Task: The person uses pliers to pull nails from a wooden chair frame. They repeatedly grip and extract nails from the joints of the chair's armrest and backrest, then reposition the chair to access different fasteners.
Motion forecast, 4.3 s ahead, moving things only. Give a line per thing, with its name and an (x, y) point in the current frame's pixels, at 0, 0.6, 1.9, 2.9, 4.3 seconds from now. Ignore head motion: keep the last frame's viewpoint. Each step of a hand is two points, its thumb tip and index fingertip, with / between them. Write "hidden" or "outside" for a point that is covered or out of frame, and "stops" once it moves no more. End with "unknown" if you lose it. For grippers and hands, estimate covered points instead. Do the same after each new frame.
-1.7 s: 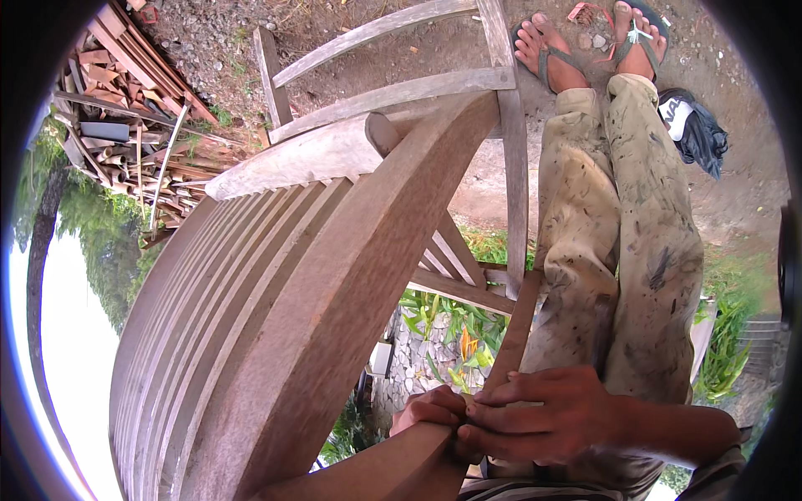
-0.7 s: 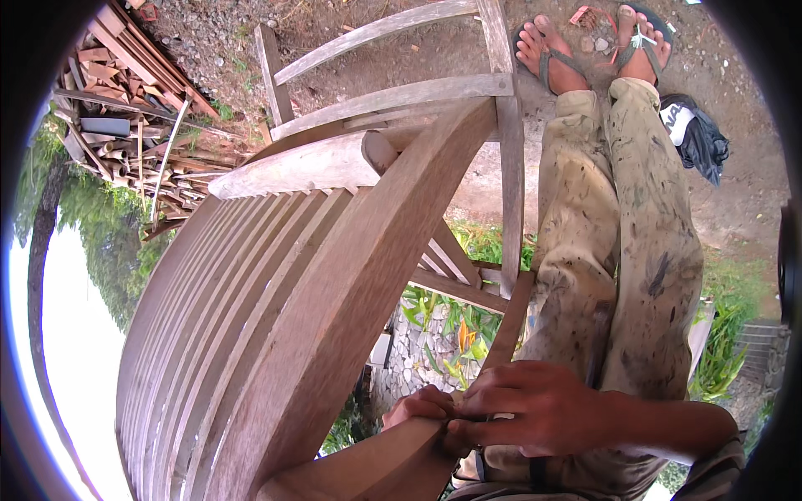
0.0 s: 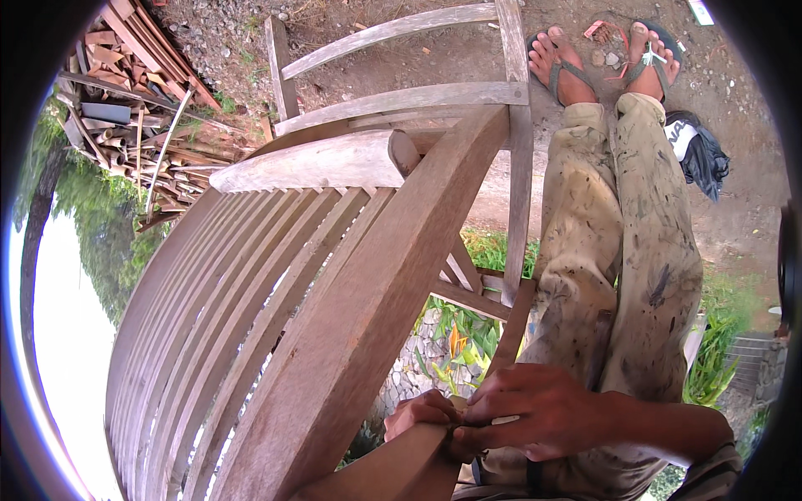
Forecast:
left hand: (471, 423)/(447, 416) (468, 426)/(445, 420) (483, 432)/(458, 419) (475, 443)/(449, 422) (474, 451)/(450, 422)
right hand: (505, 440)/(463, 437) (506, 438)/(471, 441) (506, 429)/(480, 437) (498, 434)/(463, 444) (502, 436)/(474, 442)

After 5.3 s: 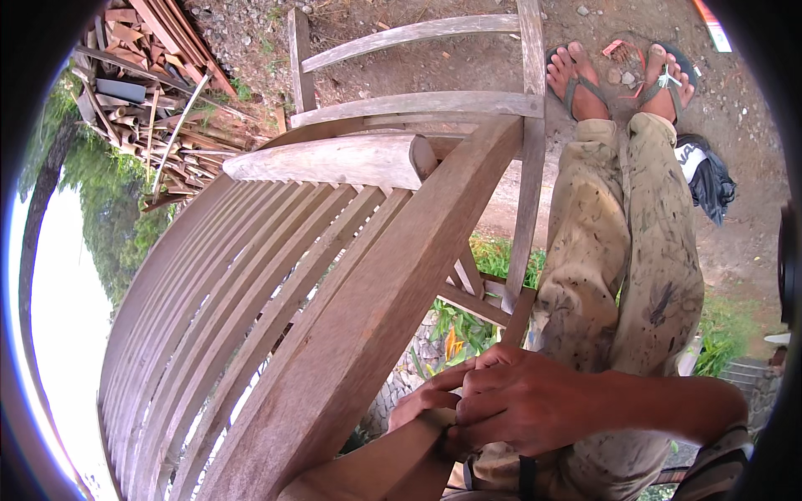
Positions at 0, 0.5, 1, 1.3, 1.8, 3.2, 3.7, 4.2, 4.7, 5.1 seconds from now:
metal pincer pliers with black handles: hidden hidden hidden hidden hidden hidden hidden (585, 377) (585, 377) (604, 347)
left hand: (485, 445)/(465, 409) (481, 449)/(461, 410) (479, 456)/(461, 415) (479, 458)/(459, 416) (476, 461)/(457, 416) (471, 425)/(457, 393) (476, 408)/(470, 359) (489, 389)/(468, 335) (433, 405)/(463, 334) (437, 421)/(467, 342)
right hand: (489, 435)/(461, 445) (487, 444)/(465, 443) (484, 443)/(470, 444) (482, 443)/(466, 442) (488, 437)/(465, 439) (496, 430)/(467, 426) (495, 415)/(480, 380) (542, 245)/(562, 167) (585, 324)/(590, 282) (596, 366)/(624, 306)

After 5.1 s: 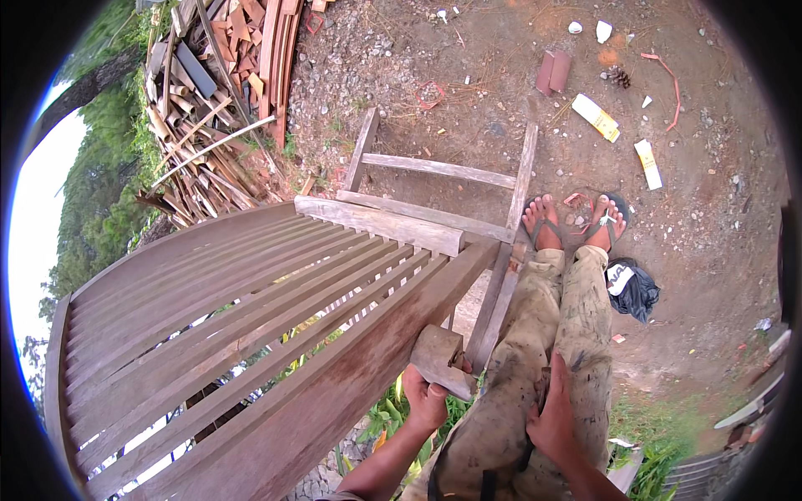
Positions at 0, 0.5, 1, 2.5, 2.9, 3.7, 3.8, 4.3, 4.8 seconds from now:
metal pincer pliers with black handles: (542, 386) (559, 338) (536, 404) (544, 383) (551, 391) (546, 394) (542, 388) (542, 389) (583, 370)
left hand: (442, 388)/(454, 357) (432, 392)/(447, 371) (434, 406)/(438, 378) (469, 426)/(444, 406) (545, 397)/(559, 370) (507, 413)/(529, 371) (460, 417)/(504, 360) (438, 403)/(461, 361) (452, 399)/(465, 360)
right hand: (537, 405)/(556, 357) (537, 367)/(538, 347) (596, 439)/(538, 375) (603, 400)/(532, 360) (601, 401)/(539, 360) (581, 425)/(517, 364) (581, 427)/(513, 359) (590, 424)/(512, 358) (560, 391)/(527, 347)

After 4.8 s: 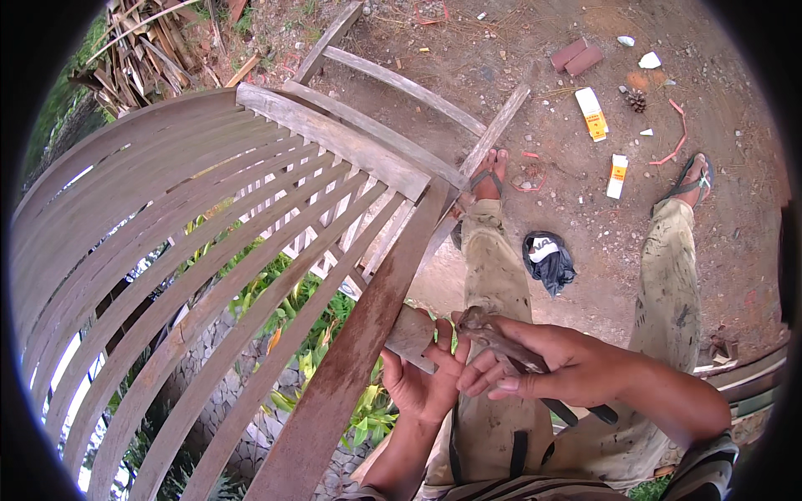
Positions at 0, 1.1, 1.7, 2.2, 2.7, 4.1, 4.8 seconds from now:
metal pincer pliers with black handles: (516, 356) (469, 361) (466, 368) (460, 363) (465, 364) (473, 366) (464, 366)
left hand: (387, 351)/(402, 311) (381, 352)/(396, 314) (386, 358)/(403, 313) (385, 354)/(408, 315) (478, 405)/(459, 304) (371, 352)/(404, 308) (384, 351)/(403, 306)
right hand: (502, 379)/(473, 321) (509, 399)/(456, 338) (493, 406)/(452, 340) (493, 393)/(450, 342) (492, 394)/(473, 334) (487, 398)/(455, 347) (477, 393)/(458, 330)

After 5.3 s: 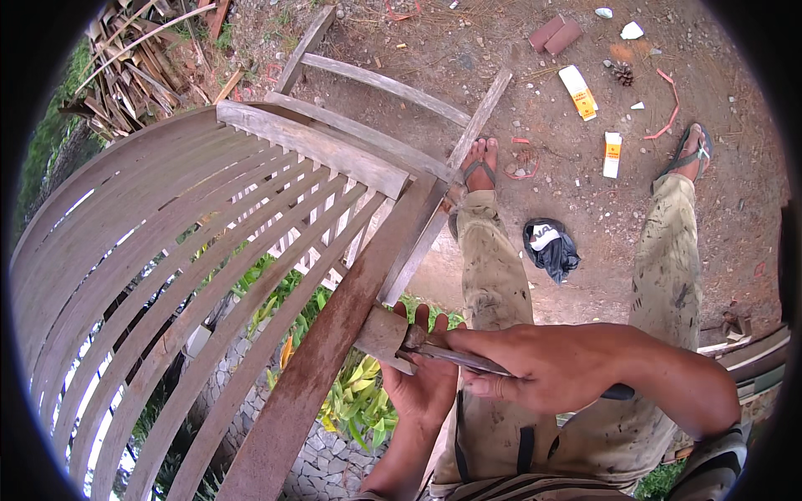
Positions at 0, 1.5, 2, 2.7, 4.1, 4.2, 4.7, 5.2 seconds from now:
metal pincer pliers with black handles: (464, 359) (464, 362) (466, 360) (467, 359) (549, 222) (583, 199) (593, 123) (515, 78)
left hand: (375, 353)/(398, 306) (349, 320)/(372, 296) (345, 316)/(369, 303) (347, 318)/(371, 302) (326, 325)/(362, 300) (330, 329)/(366, 305) (354, 312)/(349, 299) (330, 318)/(349, 296)
right hand: (474, 395)/(440, 342) (467, 395)/(432, 348) (464, 386)/(443, 367) (467, 388)/(445, 376) (548, 233)/(543, 183) (569, 192)/(574, 161) (583, 118)/(581, 101) (523, 83)/(518, 74)

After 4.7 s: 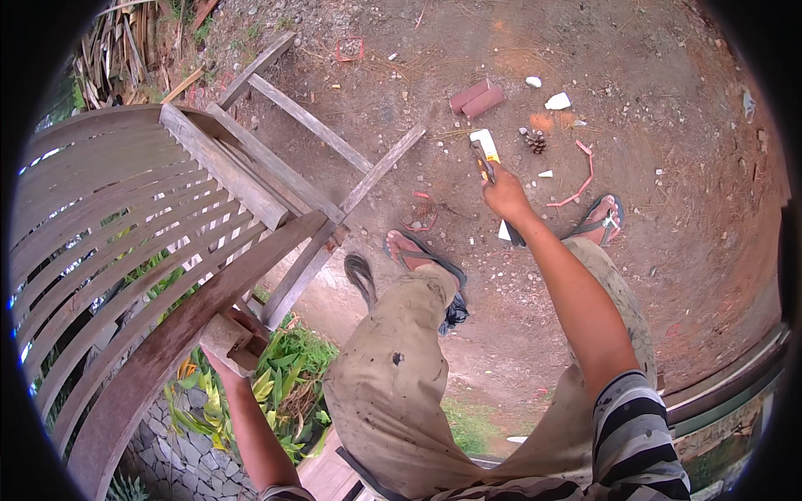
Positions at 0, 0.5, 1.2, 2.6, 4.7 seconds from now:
metal pincer pliers with black handles: (495, 188) (420, 138) (341, 340) (328, 351) (334, 359)
left hand: (232, 330)/(230, 318) (203, 327)/(224, 313) (292, 347)/(323, 290) (252, 363)/(278, 320) (256, 363)/(268, 332)
right hand: (485, 182)/(489, 166) (426, 143)/(425, 134) (390, 387)/(320, 318) (354, 407)/(288, 339) (321, 401)/(275, 370)

